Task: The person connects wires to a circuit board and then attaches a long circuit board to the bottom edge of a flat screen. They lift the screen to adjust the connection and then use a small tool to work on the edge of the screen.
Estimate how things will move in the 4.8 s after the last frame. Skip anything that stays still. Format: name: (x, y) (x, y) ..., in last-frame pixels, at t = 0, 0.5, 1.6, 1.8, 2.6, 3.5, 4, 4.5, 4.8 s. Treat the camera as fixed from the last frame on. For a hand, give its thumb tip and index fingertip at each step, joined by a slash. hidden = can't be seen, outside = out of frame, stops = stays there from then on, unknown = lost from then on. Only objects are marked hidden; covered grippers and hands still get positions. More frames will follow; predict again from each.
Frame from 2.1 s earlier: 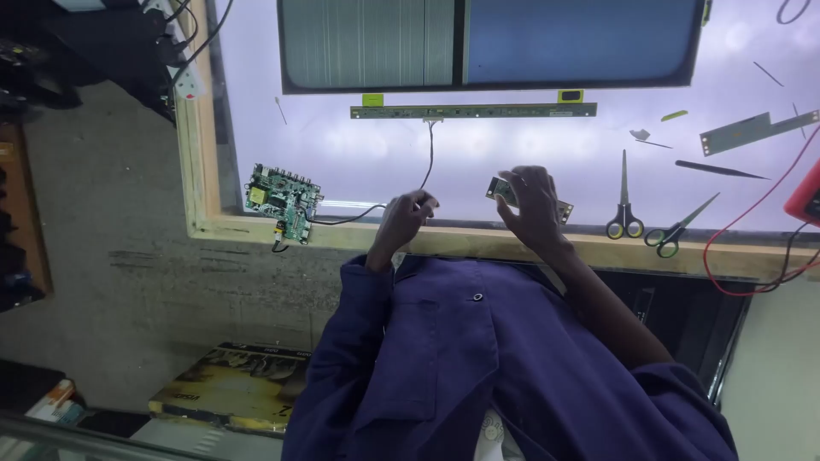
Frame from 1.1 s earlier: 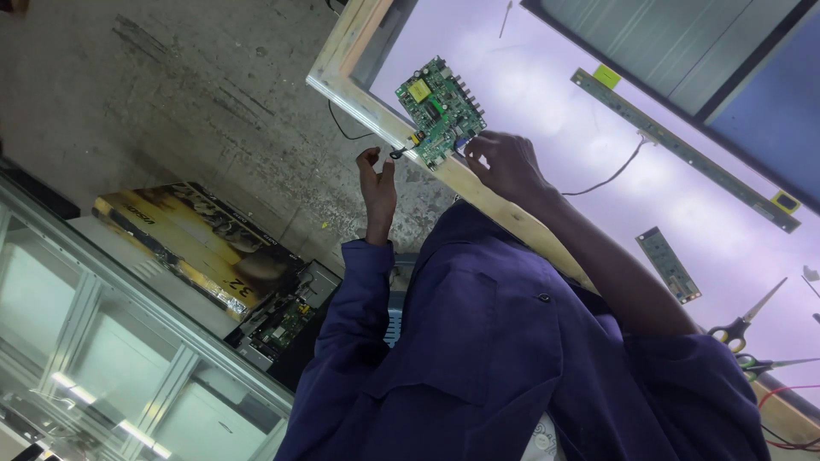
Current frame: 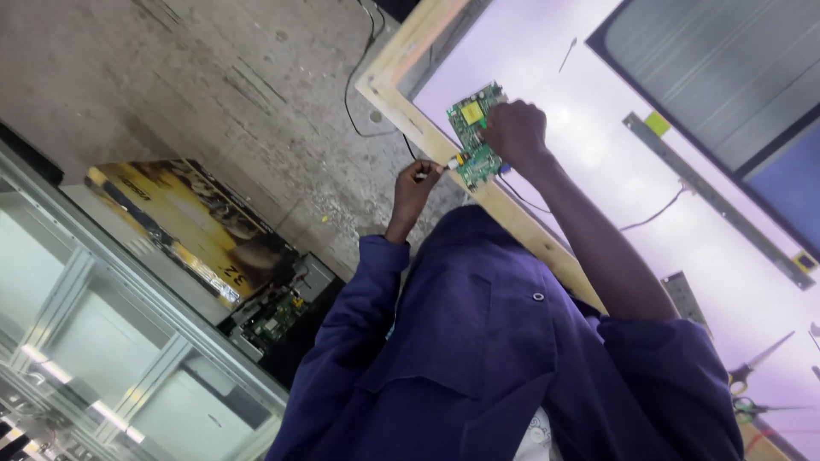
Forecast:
green main circuit board with yellow transformer: (479, 133) (475, 128) (470, 130) (470, 130) (472, 131) (463, 140) (463, 139) (462, 137) (472, 133)
thin black power cord with connector: (430, 168) (431, 166) (427, 171) (430, 169) (430, 167) (426, 175) (424, 173) (402, 179) (418, 174)
left hand: (439, 164)/(439, 168) (446, 165)/(446, 163) (447, 165)/(442, 163) (449, 165)/(444, 161) (447, 162)/(446, 161) (445, 174)/(442, 173) (444, 174)/(441, 171) (419, 187)/(418, 186) (421, 181)/(418, 181)
right hand: (481, 132)/(495, 133) (491, 126)/(497, 131) (484, 129)/(489, 133) (496, 128)/(490, 134) (500, 127)/(491, 131) (486, 135)/(482, 142) (491, 134)/(480, 142) (475, 135)/(477, 132) (486, 155)/(489, 155)

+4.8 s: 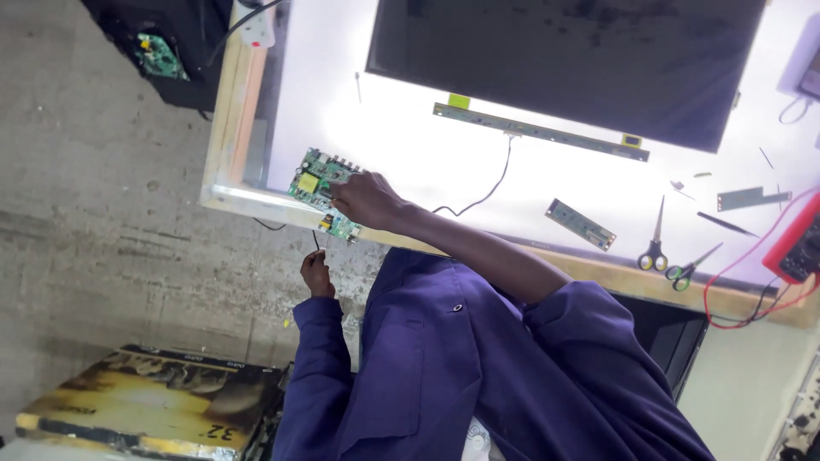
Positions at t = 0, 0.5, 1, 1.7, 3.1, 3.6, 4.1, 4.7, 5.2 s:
thin black power cord with connector: (316, 243) (351, 246) (407, 250) hidden hidden hidden hidden hidden hidden
dark signal cable with white connector: (474, 204) (474, 204) (474, 204) (501, 193) (472, 191) (472, 193) (472, 197) (488, 206) (462, 220)
left hand: (322, 248)/(320, 250) (298, 258)/(291, 250) (480, 187)/(490, 175) (501, 136)/(515, 128) (486, 140)/(507, 126) (484, 144)/(507, 125) (485, 143)/(507, 125) (490, 137)/(511, 125) (507, 141)/(532, 131)
right hand: (336, 204)/(341, 201) (576, 202)/(569, 199) (531, 180)/(533, 177) (522, 149)/(529, 137) (515, 132)/(527, 135) (514, 128)/(527, 135) (514, 129)/(526, 137) (508, 163)/(520, 154) (627, 185)/(627, 174)

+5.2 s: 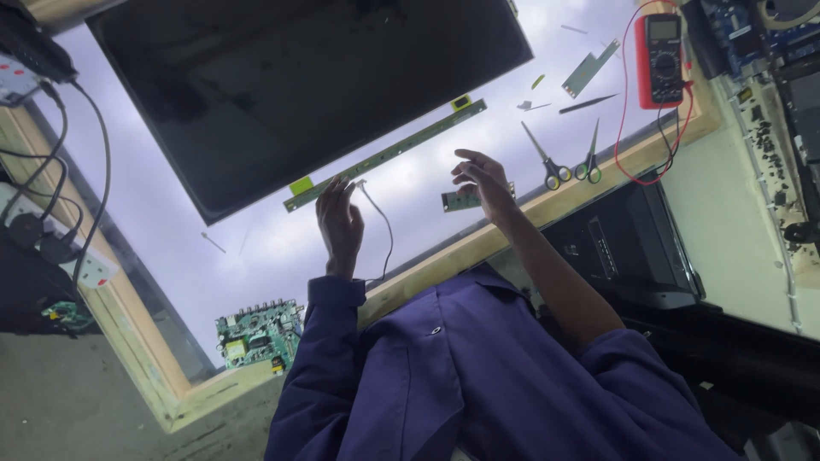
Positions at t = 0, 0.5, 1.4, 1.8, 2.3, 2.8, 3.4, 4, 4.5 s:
flat LCD screen panel: (307, 77) (307, 77) (326, 57) (326, 62) (323, 55) (313, 49) (315, 40) stops
long narrow circuit board strip: (388, 154) (388, 154) (395, 146) (392, 150) (394, 143) (389, 136) stops
left hand: (346, 206)/(355, 185) (266, 229)/(256, 216) (366, 155)/(365, 142) (388, 145)/(390, 132) (394, 140)/(392, 126) (391, 129)/(391, 114) (389, 121)/(390, 107) stops
right hand: (461, 165)/(458, 152) (517, 84)/(506, 76) (517, 73)/(505, 72) (517, 75)/(504, 73) (513, 68)/(499, 65) (502, 54)/(486, 51) (500, 44)/(486, 41) (498, 45)/(484, 42) (489, 50)/(479, 46)

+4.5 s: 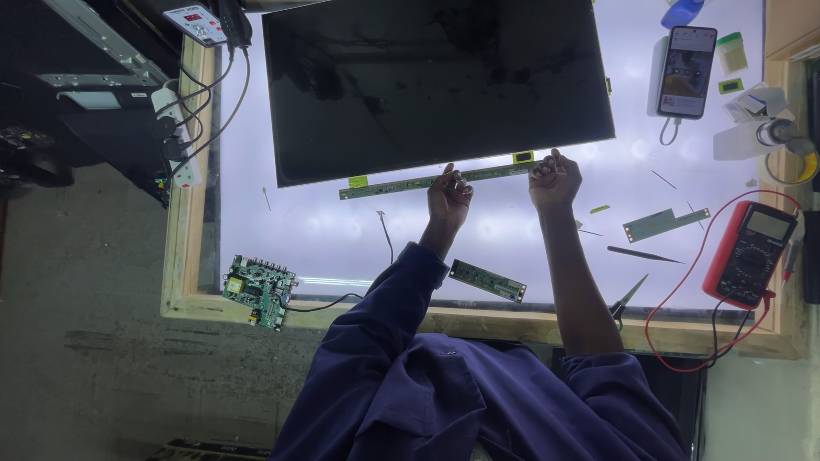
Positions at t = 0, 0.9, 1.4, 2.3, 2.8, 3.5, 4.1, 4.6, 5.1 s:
flat LCD screen panel: (437, 79) (437, 77) (434, 81) (431, 121) (426, 123) (424, 109) (451, 64) (449, 30) outside
long narrow circuit board strip: (446, 179) (445, 172) (440, 172) (424, 195) (420, 182) (428, 154) (433, 91) (439, 44) outside
left hand: (452, 174)/(453, 162) (439, 159)/(449, 162) (433, 162)/(444, 167) (421, 178)/(435, 184) (428, 164)/(441, 169) (433, 149)/(449, 147) (381, 83)/(415, 49) (378, 43)/(390, 43) outside
right hand: (561, 158)/(554, 151) (561, 130)/(550, 143) (564, 139)/(553, 151) (600, 186)/(576, 207) (466, 182)/(455, 165) (494, 144)/(473, 134) (512, 74)/(487, 78) (505, 31)/(477, 33) outside

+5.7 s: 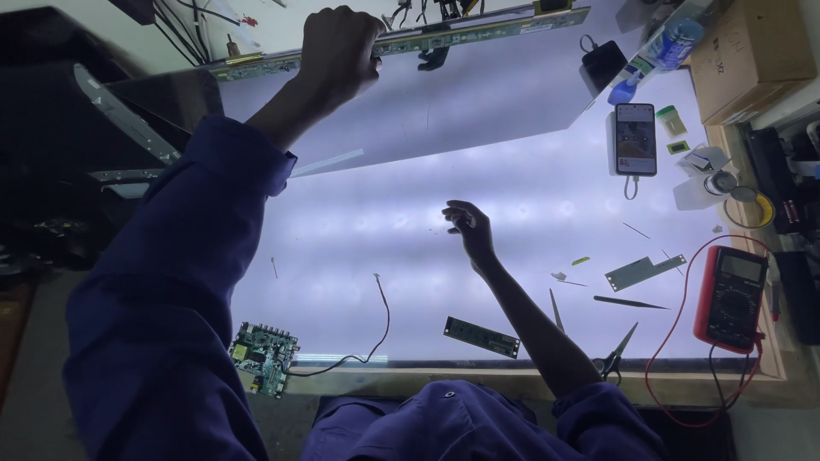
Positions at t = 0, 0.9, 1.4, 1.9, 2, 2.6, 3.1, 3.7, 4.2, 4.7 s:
flat LCD screen panel: (410, 96) (440, 142) (408, 128) (406, 191) (412, 195) (449, 213) (473, 215) (438, 212) (428, 221) (407, 211)
long narrow circuit board strip: (404, 42) (377, 63) (107, 111) (233, 195) (247, 190) (279, 197) (316, 240) (376, 296) (387, 313) (386, 289)
left hand: (369, 62)/(357, 55) (328, 85)/(328, 50) (345, 78)/(333, 75) (339, 112)/(301, 69) (336, 120)/(291, 105) (326, 212)/(312, 194) (367, 257)/(350, 243) (404, 288)/(394, 276) (409, 297)/(401, 295) (402, 272)/(395, 276)
right hand: (454, 215)/(447, 204) (418, 197)/(410, 195) (485, 200)/(470, 195) (559, 169)/(547, 150) (573, 159)/(561, 140) (625, 74)/(628, 62) (565, 36)/(575, 26) (475, 91)/(478, 87) (430, 131)/(439, 127) (404, 127)/(414, 121)

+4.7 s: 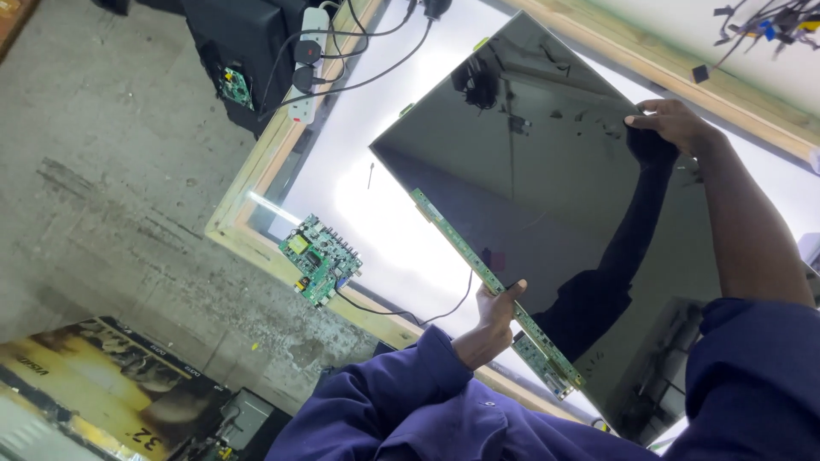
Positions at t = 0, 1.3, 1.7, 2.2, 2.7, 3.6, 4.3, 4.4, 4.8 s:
flat LCD screen panel: (564, 218) (558, 142) (564, 134) (576, 131) (582, 137) (583, 157) (570, 186) stops
long narrow circuit board strip: (496, 287) (511, 229) (515, 221) (525, 224) (533, 218) stops
left hand: (526, 283)/(512, 279) (541, 231)/(529, 228) (551, 230)/(537, 226) (558, 237)/(540, 228) (554, 241)/(558, 236) (538, 241)/(542, 240) (478, 201)/(499, 192) (475, 200)/(495, 196) (476, 200)/(492, 196)
right hand: (626, 121)/(631, 115) (586, 51)/(588, 52) (600, 45)/(598, 41) (608, 71)/(612, 53) (639, 273)/(649, 258) (614, 343)/(614, 335) (601, 262)/(604, 250) (598, 261)/(601, 252) (591, 261)/(601, 253)

